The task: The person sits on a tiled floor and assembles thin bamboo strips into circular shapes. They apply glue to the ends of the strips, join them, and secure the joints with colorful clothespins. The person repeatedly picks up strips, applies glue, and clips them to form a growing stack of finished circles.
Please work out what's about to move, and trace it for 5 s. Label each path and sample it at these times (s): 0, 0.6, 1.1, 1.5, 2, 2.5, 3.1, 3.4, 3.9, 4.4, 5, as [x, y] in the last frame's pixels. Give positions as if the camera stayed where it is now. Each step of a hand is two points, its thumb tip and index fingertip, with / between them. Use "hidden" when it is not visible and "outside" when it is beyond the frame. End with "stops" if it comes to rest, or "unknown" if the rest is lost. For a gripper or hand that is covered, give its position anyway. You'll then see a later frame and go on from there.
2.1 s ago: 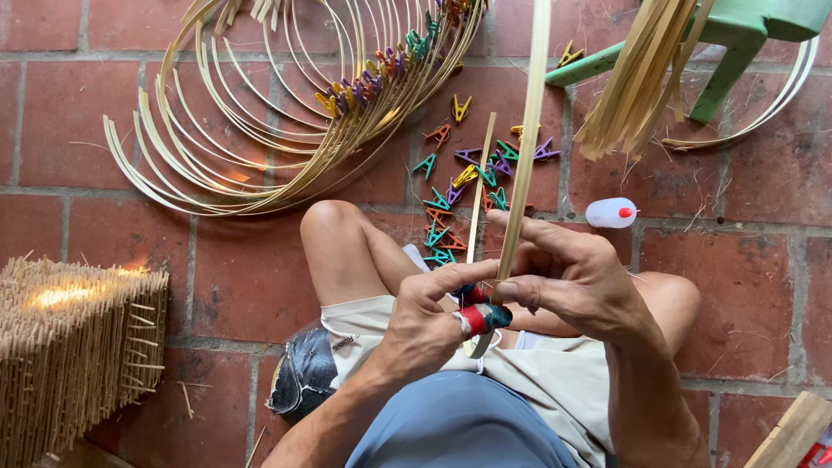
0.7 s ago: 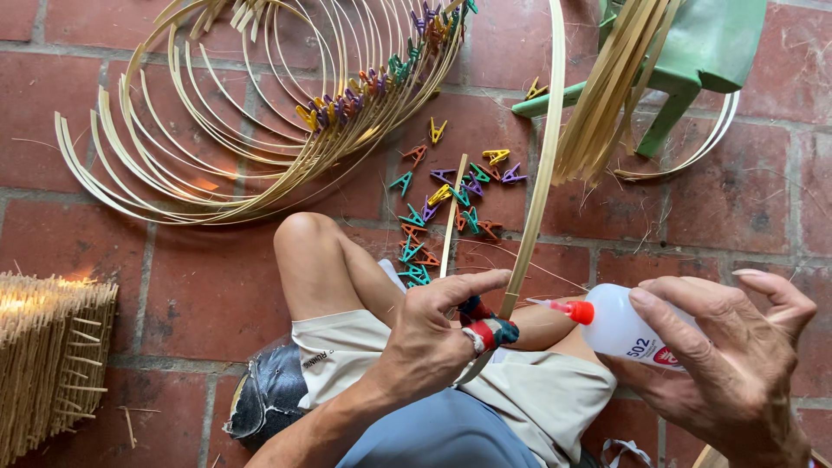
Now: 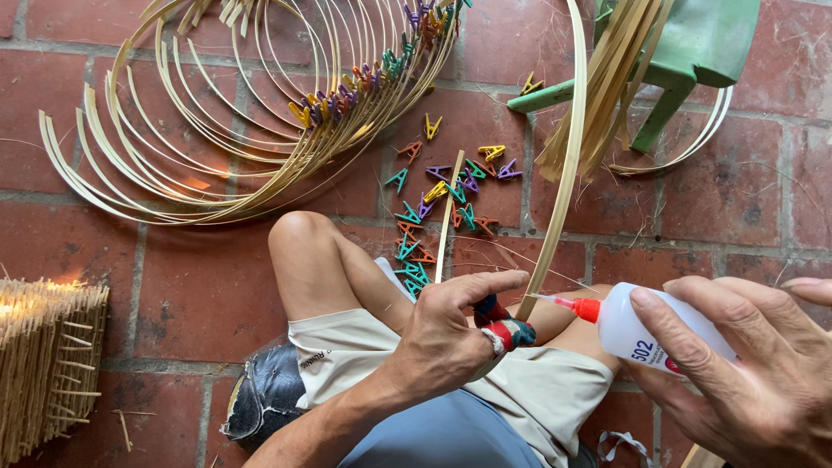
white glue bottle with red nozzle: [657, 330] [659, 329] [629, 289] [566, 242] stops
orange clothespin: [485, 225] [485, 225] [485, 225] [485, 225] [486, 227] [531, 313] [526, 298] [522, 315] [515, 290] [527, 329] [38, 153]
purple clothespin: [508, 170] [508, 170] [508, 170] [508, 170] [508, 170] [508, 170] [508, 170] [508, 170] [508, 191] [439, 187] outside
curved bamboo strip: [573, 143] [580, 142] [560, 142] [495, 164] [502, 151] [524, 155] [524, 155] [521, 148] [507, 122] [543, 138] [302, 89]
curved bamboo strip: [446, 227] [443, 226] [457, 226] [464, 246] [461, 240] [458, 233] [457, 230] [460, 235] [451, 238] [444, 230] [435, 292]
left hand: [523, 330]/[524, 275] [525, 335]/[526, 277] [509, 331]/[512, 282] [443, 335]/[440, 287] [453, 332]/[455, 289] [462, 337]/[470, 300] [466, 338]/[469, 294] [449, 346]/[452, 311] [458, 321]/[459, 307] [468, 339]/[475, 326] outside
right hand: [639, 367]/[641, 294] [653, 360]/[625, 298] [604, 312]/[639, 253] [544, 247]/[575, 232] [475, 238]/[482, 220] [519, 329]/[500, 308] [529, 292]/[508, 270] [511, 198]/[511, 186] [501, 176]/[505, 181] [432, 311]/[446, 287] [525, 227]/[527, 213]

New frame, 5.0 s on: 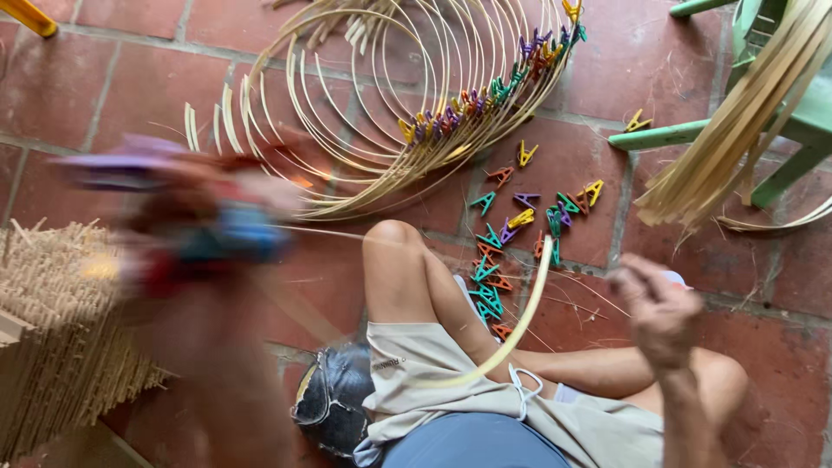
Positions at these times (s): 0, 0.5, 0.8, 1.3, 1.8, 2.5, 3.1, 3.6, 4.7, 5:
purple clothespin: [117, 166] [333, 116] [356, 111] [394, 144] stops
curved bamboo strip: [432, 117] [170, 41] [387, 13] outside outside outside hidden hidden hidden hidden
curved bamboo strip: [520, 331] [130, 105] [204, 222] [214, 247] stops
curved bamboo strip: hidden hidden hidden hidden outside outside [512, 85] [695, 180] [645, 172] [646, 176]
curved bamboo strip: hidden hidden hidden hidden hidden outside [474, 253] [520, 250] [520, 241] [524, 242]
left hand: [125, 257]/[167, 212] outside [361, 131]/[354, 136] [350, 161]/[358, 160] [372, 179]/[381, 181] [502, 137]/[519, 147] outside [512, 358]/[526, 320] [513, 332]/[524, 310] [514, 330]/[530, 311]
right hand: [622, 276]/[625, 260] [564, 347]/[569, 335] [561, 356]/[567, 343] [717, 221]/[716, 217] [769, 157]/[763, 166] [790, 228]/[795, 234] [560, 287]/[563, 278] [778, 53]/[725, 69] [720, 67]/[672, 81] [710, 75]/[663, 90]

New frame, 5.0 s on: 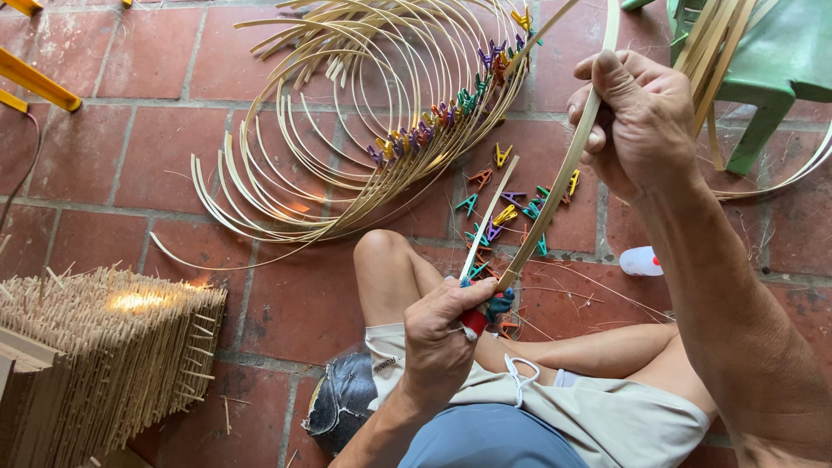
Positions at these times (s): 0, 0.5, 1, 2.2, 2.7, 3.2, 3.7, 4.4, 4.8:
white glue bottle with red nozzle: [640, 261] [640, 261] [640, 261] [640, 261] [648, 266] [682, 311] [696, 346] [723, 364] [712, 356]
curved bamboo strip: [578, 146] [570, 132] [557, 191] [595, 192] [540, 186] [580, 176] [608, 174] [627, 177] [630, 180]
curved bamboo strip: [485, 221] [484, 219] [493, 258] [510, 253] [512, 256] [506, 250] [492, 249] stops
left hand: [487, 303]/[496, 282] [487, 297]/[492, 275] [538, 359]/[534, 309] [551, 369]/[565, 324] [525, 371]/[523, 325] [554, 366]/[554, 312] [570, 367]/[573, 309] [581, 375]/[584, 315] [581, 373]/[595, 315]
right hand: [618, 50]/[586, 70] [513, 271]/[518, 198] [543, 325]/[531, 249] [559, 349]/[569, 344] [625, 269]/[682, 263] [652, 342]/[712, 295] [685, 396]/[699, 321] [740, 431]/[716, 327] [712, 433]/[703, 329]

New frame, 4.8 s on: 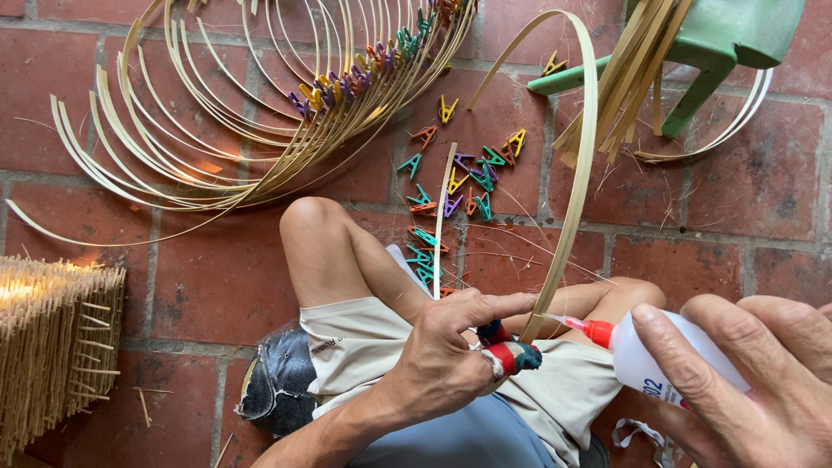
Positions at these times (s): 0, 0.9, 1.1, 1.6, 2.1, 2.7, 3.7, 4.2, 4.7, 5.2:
white glue bottle with red nozzle: [668, 358] [591, 230] stops
teal clothespin: [484, 205] [484, 205] [484, 205] [507, 222] [527, 318] [498, 328] [555, 353] [337, 251] hidden hidden
orange clothespin: [471, 204] [471, 204] [471, 204] [471, 204] [471, 204] [471, 204] [454, 319] [163, 249] [250, 140] [280, 103]
curved bamboo strip: [585, 149] [467, 142] [469, 142] [496, 131] [511, 145] [480, 145] [558, 106] [339, 82] outside outside
curved bamboo strip: [439, 227] hidden hidden [452, 230] [456, 237] [461, 226] [430, 233] [407, 274] outside [89, 226]
left hand: [526, 355]/[542, 295] [458, 344]/[454, 293] [457, 346]/[454, 301] [478, 340]/[476, 298] [489, 352]/[492, 304] [466, 357]/[465, 315] [489, 362]/[493, 341] [238, 308]/[235, 277] outside [287, 123]/[293, 117]
right hand: [641, 401]/[645, 308] [569, 233]/[603, 224] [528, 242]/[532, 237] [511, 225]/[515, 204] [547, 331]/[548, 300] [504, 207]/[506, 192] [458, 339]/[472, 315] [596, 200]/[603, 164] [507, 291]/[512, 278] [513, 291]/[513, 281]

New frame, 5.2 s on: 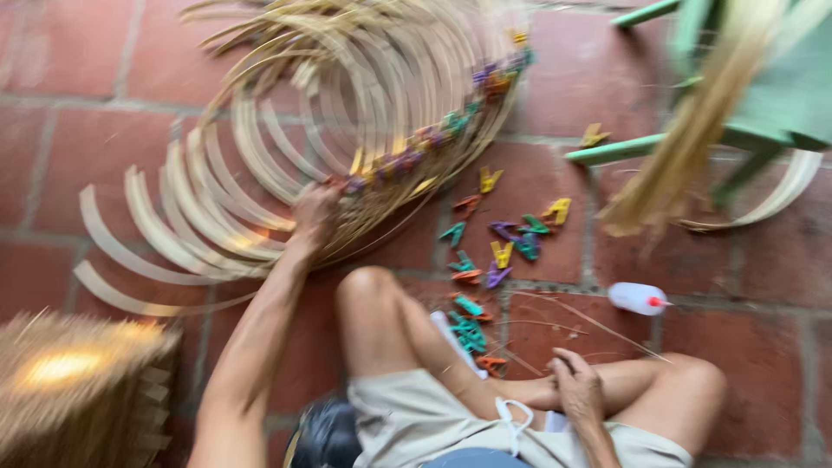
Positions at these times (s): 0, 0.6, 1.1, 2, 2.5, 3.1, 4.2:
orange clothespin: [335, 185] [357, 195] stops
curved bamboo strip: [304, 55] outside outside outside hidden hidden hidden
curved bamboo strip: [162, 309] [177, 295] stops
curved bamboo strip: hidden [724, 94] [774, 22] [531, 306] [563, 272] [541, 271] [539, 293]
curved bamboo strip: hidden hidden hidden [699, 110] outside [612, 191] [625, 213]
left hand: [335, 194]/[340, 189] [298, 202]/[306, 192] [435, 239]/[448, 226] [461, 311]/[474, 270] [508, 347]/[520, 312] [508, 374]/[513, 336] [526, 375]/[543, 351]
right hand: [556, 359]/[555, 347] [670, 176]/[671, 178] [668, 190]/[659, 195] [630, 196]/[635, 203] [748, 196]/[754, 188] [589, 247]/[588, 228] [565, 347]/[572, 276]

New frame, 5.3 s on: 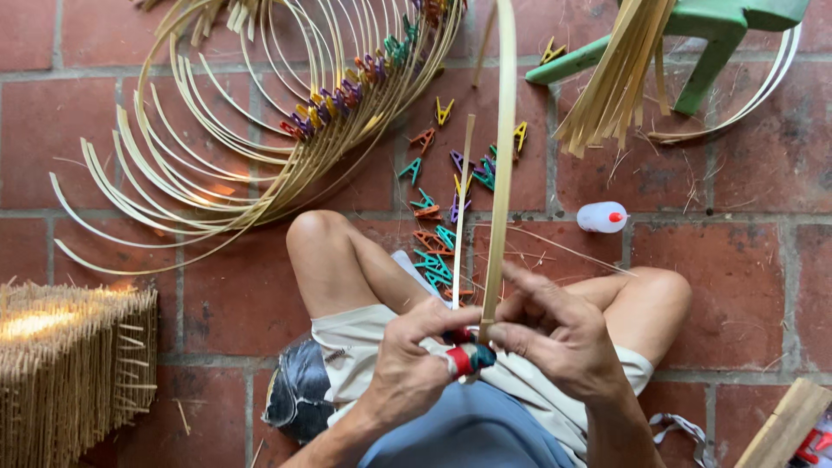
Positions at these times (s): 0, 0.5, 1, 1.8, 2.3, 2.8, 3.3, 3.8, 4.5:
white glue bottle with red nozzle: [602, 217] [602, 214] [582, 252] [606, 325] [602, 330] [591, 293] [610, 205] stops
teal clothespin: [485, 178] [485, 178] [485, 178] [485, 178] [485, 178] [485, 178] [485, 178] [493, 163] [521, 301]
curved bamboo strip: [460, 221] [448, 230] [437, 224] [433, 223] [431, 223] [429, 219] [451, 232] [470, 244] [448, 223]
curved bamboo strip: [504, 149] [495, 137] [502, 129] [525, 134] [528, 133] [514, 133] [471, 142] [445, 148] [494, 136]
left hand: [487, 360]/[490, 312] [477, 350]/[478, 295] [480, 348]/[479, 287] [496, 348]/[499, 289] [499, 352]/[503, 292] [485, 347]/[488, 289] [456, 350]/[459, 300] [418, 301]/[417, 265] [469, 338]/[472, 296]
right hand: [509, 330]/[514, 268] [581, 213]/[640, 206] [561, 267]/[612, 224] [604, 361]/[602, 290] [599, 384]/[595, 293] [583, 319]/[602, 252] [595, 205]/[630, 190] [484, 175]/[483, 172] [540, 307]/[537, 273]

